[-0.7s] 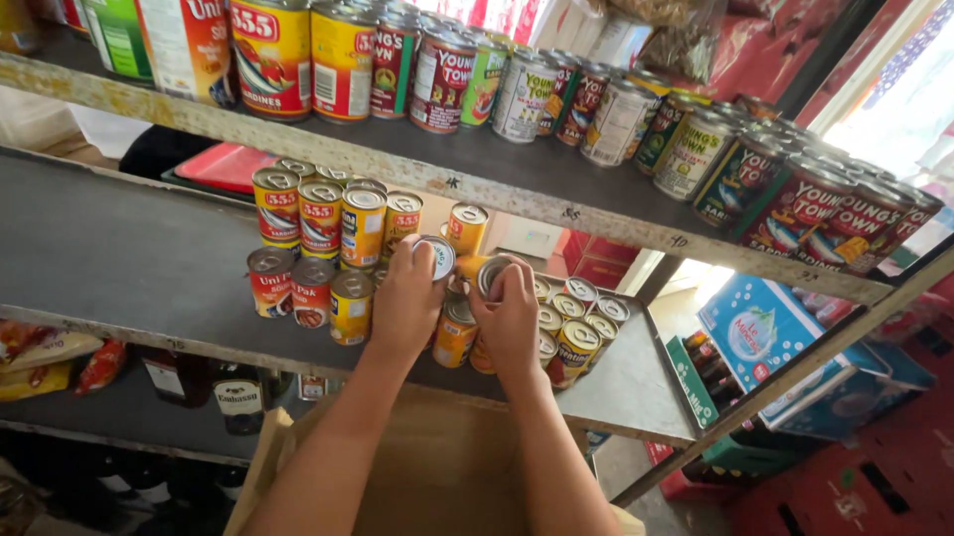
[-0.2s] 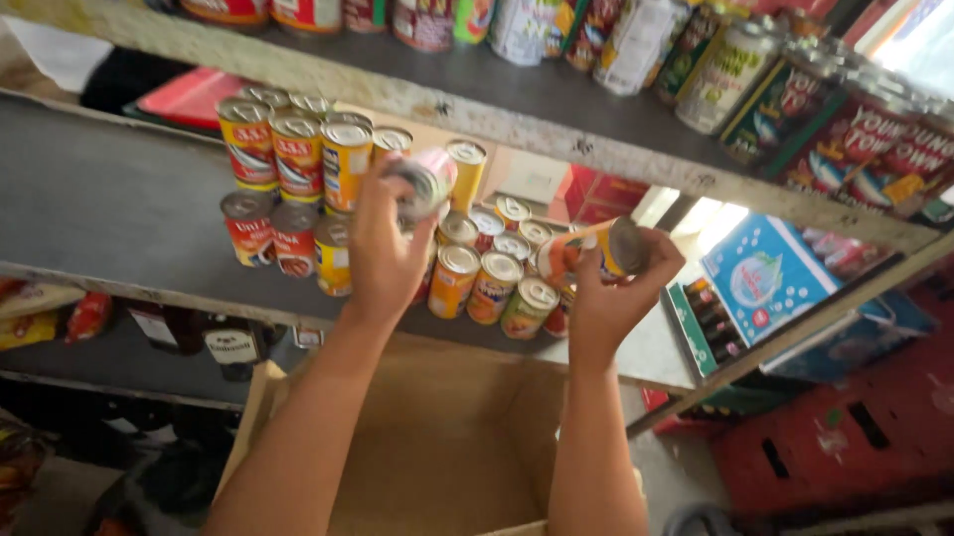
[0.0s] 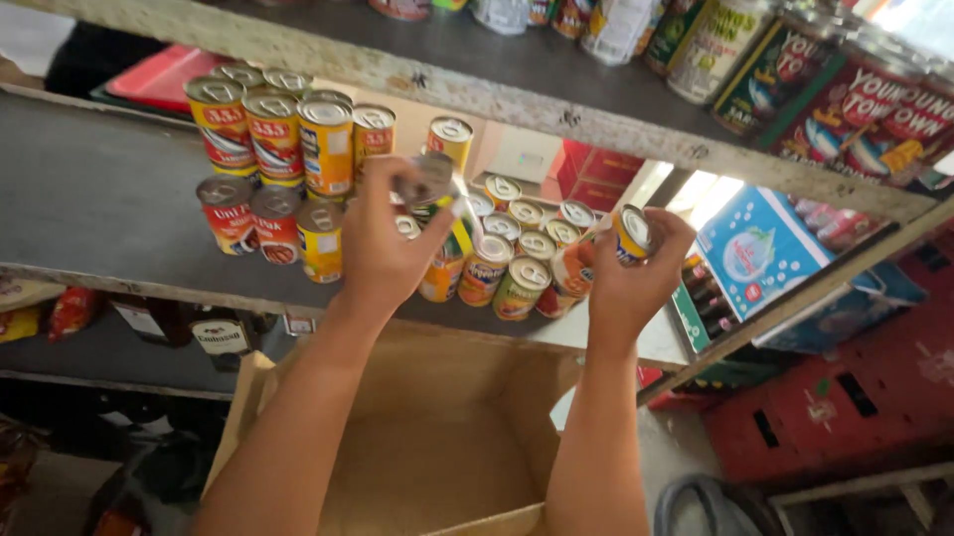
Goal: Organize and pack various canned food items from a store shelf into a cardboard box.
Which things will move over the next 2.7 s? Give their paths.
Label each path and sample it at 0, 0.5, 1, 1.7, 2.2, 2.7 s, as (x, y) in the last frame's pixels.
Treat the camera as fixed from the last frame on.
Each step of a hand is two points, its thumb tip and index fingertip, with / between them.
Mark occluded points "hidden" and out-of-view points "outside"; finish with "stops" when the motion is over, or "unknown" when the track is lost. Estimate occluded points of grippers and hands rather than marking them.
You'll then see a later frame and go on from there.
yellow and dark label can: (438, 201) (504, 297) (493, 295) (484, 272) (476, 270) hidden
orange Argentina can: (602, 250) (561, 303) (556, 307) (544, 293) (531, 284) (531, 284)
left hand: (445, 208)/(403, 171) (515, 314)/(502, 271) (508, 311)/(473, 294) (493, 320)/(481, 296) (476, 273)/(462, 267) (313, 186)/(288, 110)
right hand: (608, 228)/(649, 214) (543, 295)/(581, 259) (544, 326)/(581, 266) (597, 246)/(535, 277) (535, 285)/(589, 224) (384, 203)/(371, 125)

